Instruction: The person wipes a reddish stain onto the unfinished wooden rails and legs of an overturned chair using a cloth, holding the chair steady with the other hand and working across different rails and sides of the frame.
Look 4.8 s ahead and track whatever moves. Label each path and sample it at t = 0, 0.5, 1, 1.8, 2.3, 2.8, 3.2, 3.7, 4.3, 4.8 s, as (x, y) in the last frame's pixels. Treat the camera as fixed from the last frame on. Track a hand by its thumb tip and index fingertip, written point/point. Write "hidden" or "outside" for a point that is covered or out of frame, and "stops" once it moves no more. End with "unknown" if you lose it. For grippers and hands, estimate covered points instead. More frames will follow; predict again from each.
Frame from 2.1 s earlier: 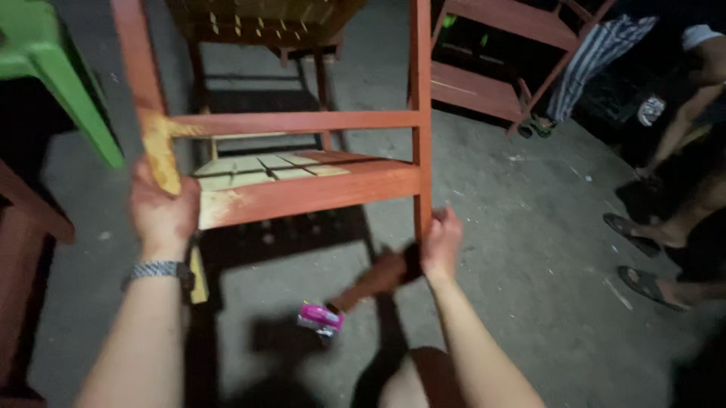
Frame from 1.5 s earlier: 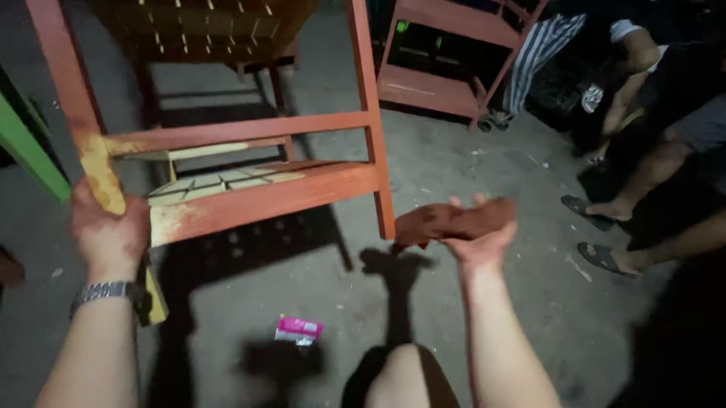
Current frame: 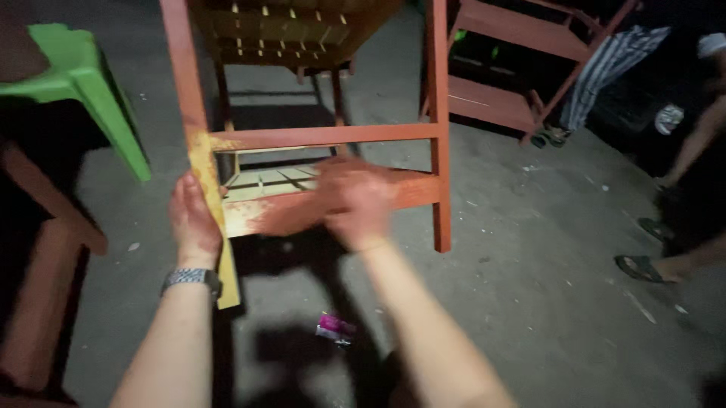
reddish-brown staining cloth: (323, 198) (339, 178) (353, 198) (244, 198) (296, 99) (264, 172) (228, 97) (273, 169) (262, 133) (282, 187)
partly stained wooden shelf frame: (327, 136) (326, 131) (333, 124) (346, 109) (353, 105) (355, 113) (357, 122) (359, 129) (352, 127) (350, 127)
left hand: (185, 175)/(206, 172) (168, 177)/(206, 165) (171, 170)/(215, 166) (171, 162)/(225, 146) (191, 157)/(232, 143) (176, 172)/(231, 155) (195, 186)/(236, 162) (196, 198)/(221, 172) stops
right hand: (332, 219)/(337, 186) (307, 193)/(310, 184) (369, 205)/(367, 166) (252, 179)/(243, 169) (266, 95)/(265, 110) (235, 224)/(211, 168) (231, 95)/(239, 35) (249, 198)/(223, 148) (257, 142)/(267, 101) (304, 170)/(287, 153)

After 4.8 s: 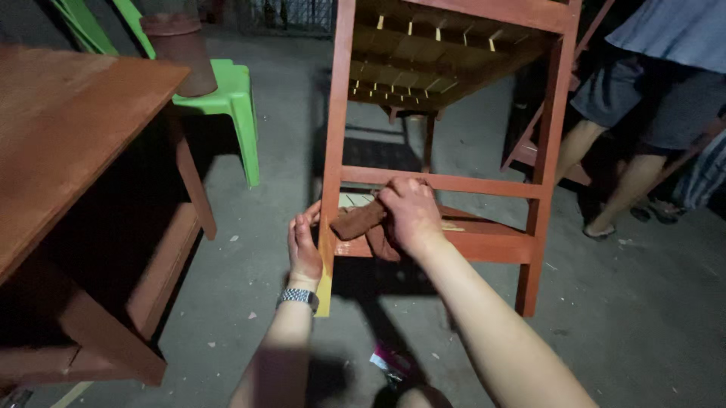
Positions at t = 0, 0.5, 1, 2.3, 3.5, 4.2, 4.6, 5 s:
reddish-brown staining cloth: (369, 223) (342, 223) (378, 222) (370, 209) (331, 205) (332, 212) (350, 231) (355, 217)
left hand: (299, 216)/(320, 204) (288, 220)/(307, 208) (280, 218)/(306, 209) (290, 214)/(313, 206) (300, 214)/(312, 204) (296, 206)/(314, 196) (296, 213)/(313, 206) (280, 216)/(308, 204)
right hand: (391, 213)/(380, 195) (370, 225)/(360, 207) (392, 225)/(394, 195) (335, 209)/(346, 201) (321, 214)/(327, 194) (328, 228)/(330, 201) (349, 237)/(341, 212) (341, 219)/(335, 213)

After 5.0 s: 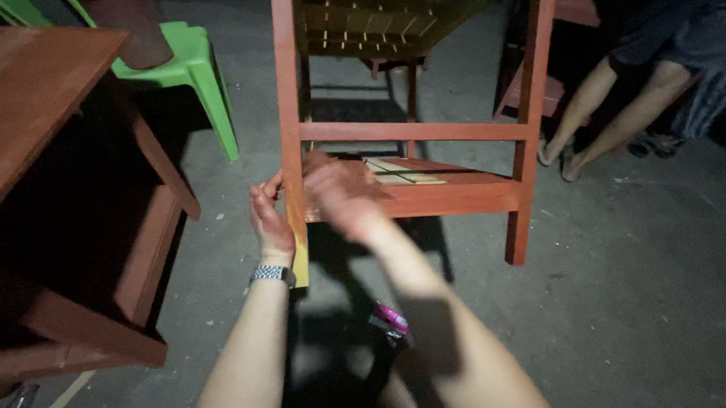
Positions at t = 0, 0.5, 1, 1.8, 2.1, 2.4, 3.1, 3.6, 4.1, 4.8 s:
reddish-brown staining cloth: (335, 181) (306, 193) (338, 207) (351, 196) (328, 177) (339, 188) (332, 180) (380, 174) (378, 168) (357, 173)
partly stained wooden shelf frame: (411, 131) (420, 124) (421, 139) (423, 130) (422, 123) (422, 129) (423, 118) (429, 121) (419, 122) (429, 117)
left hand: (252, 190)/(285, 173) (258, 180)/(293, 164) (268, 188)/(290, 179) (268, 179)/(293, 172) (250, 180)/(298, 165) (255, 176)/(300, 171) (292, 164)/(310, 165) (298, 172)/(308, 168) (291, 173)/(301, 170) (301, 173)/(312, 170)
right hand: (319, 186)/(313, 180) (314, 195)/(317, 181) (351, 219)/(340, 201) (343, 238)/(332, 200) (308, 228)/(323, 174) (330, 236)/(321, 204) (331, 214)/(336, 173) (383, 199)/(395, 166) (385, 211)/(382, 172) (400, 166)/(391, 151)

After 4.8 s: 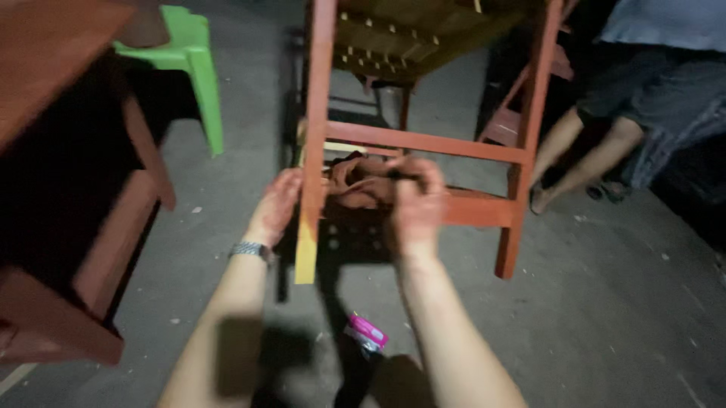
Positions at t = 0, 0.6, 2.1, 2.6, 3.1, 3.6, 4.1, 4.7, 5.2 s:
reddish-brown staining cloth: (363, 184) (309, 183) (285, 229) (299, 302) (324, 246) (315, 257) (345, 256) (348, 265) (324, 297)
left hand: (300, 178)/(309, 177) (262, 157)/(315, 163) (295, 158)/(316, 161) (306, 178)/(311, 165) (299, 179)/(300, 168) (298, 182)/(302, 171) (298, 179)/(301, 167) stops
right hand: (403, 182)/(397, 167) (305, 184)/(306, 160) (304, 234)/(303, 185) (326, 241)/(330, 228) (314, 222)/(317, 214) (318, 229)/(315, 224) (359, 249)/(349, 234) (376, 243)/(384, 230) (321, 284)/(325, 262)

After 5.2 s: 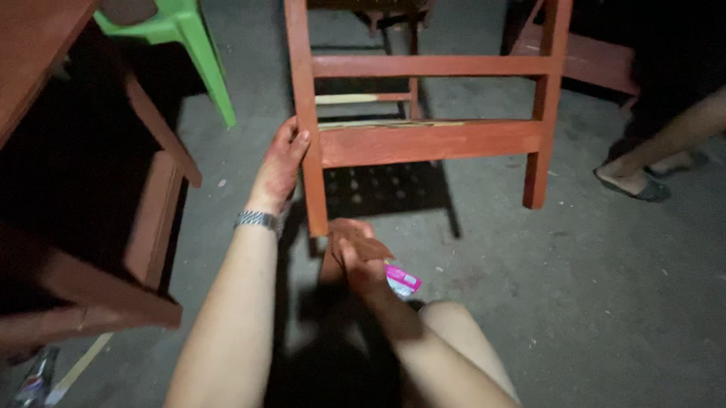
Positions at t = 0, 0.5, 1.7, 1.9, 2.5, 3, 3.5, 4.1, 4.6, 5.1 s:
reddish-brown staining cloth: (349, 247) (353, 225) (236, 170) (260, 149) (341, 176) (340, 135) (334, 163) (343, 200) (343, 236) (325, 135)
partly stained wooden shelf frame: (431, 66) (427, 66) (443, 35) (445, 32) (459, 31) (459, 24) (456, 46) (465, 43) (442, 22) outside
left hand: (308, 132)/(306, 118) (306, 132)/(306, 119) (204, 135)/(191, 127) (266, 136)/(236, 111) (333, 206)/(325, 185) (364, 138)/(322, 135) (356, 175)/(312, 160) (364, 214)/(323, 190) (328, 226)/(317, 218) (310, 88)/(306, 85)
right hand: (345, 235)/(345, 214) (359, 204)/(370, 183) (378, 104)/(372, 97) (380, 100)/(377, 94) (392, 100)/(400, 98) (402, 90)/(406, 91) (384, 115)/(392, 113) (330, 12)/outside outside (459, 68)/(478, 36)

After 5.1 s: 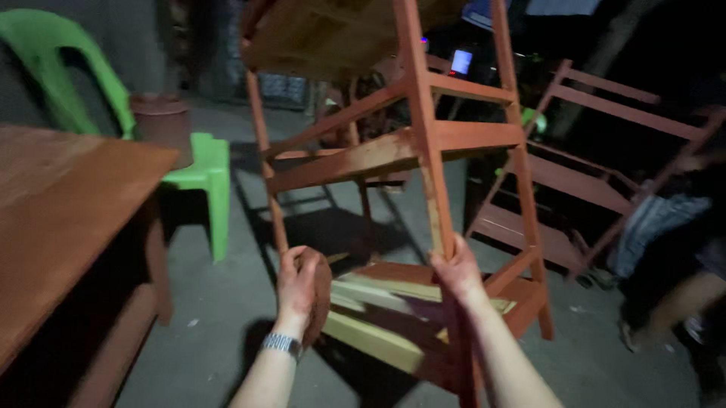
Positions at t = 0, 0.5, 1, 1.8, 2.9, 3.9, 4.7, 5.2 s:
reddish-brown staining cloth: (319, 292) (366, 296) (336, 245) (398, 301) (358, 328) (324, 135) (444, 248) (428, 338)
partly stained wooden shelf frame: (391, 170) (405, 196) (411, 230) (421, 275) (296, 170) stops
left hand: (314, 254)/(309, 248) (357, 253)/(347, 232) (391, 254)/(363, 199) (425, 340)/(451, 303) (346, 286)/(378, 275) (246, 186)/(264, 158) (256, 198)/(272, 168) (247, 196)/(267, 157)
right hand: (430, 252)/(443, 231) (446, 287)/(468, 279) (479, 326)/(504, 325) outside (350, 320)/(394, 299) (275, 136)/(299, 101) (442, 248)/(472, 192) (405, 335)/(482, 345)

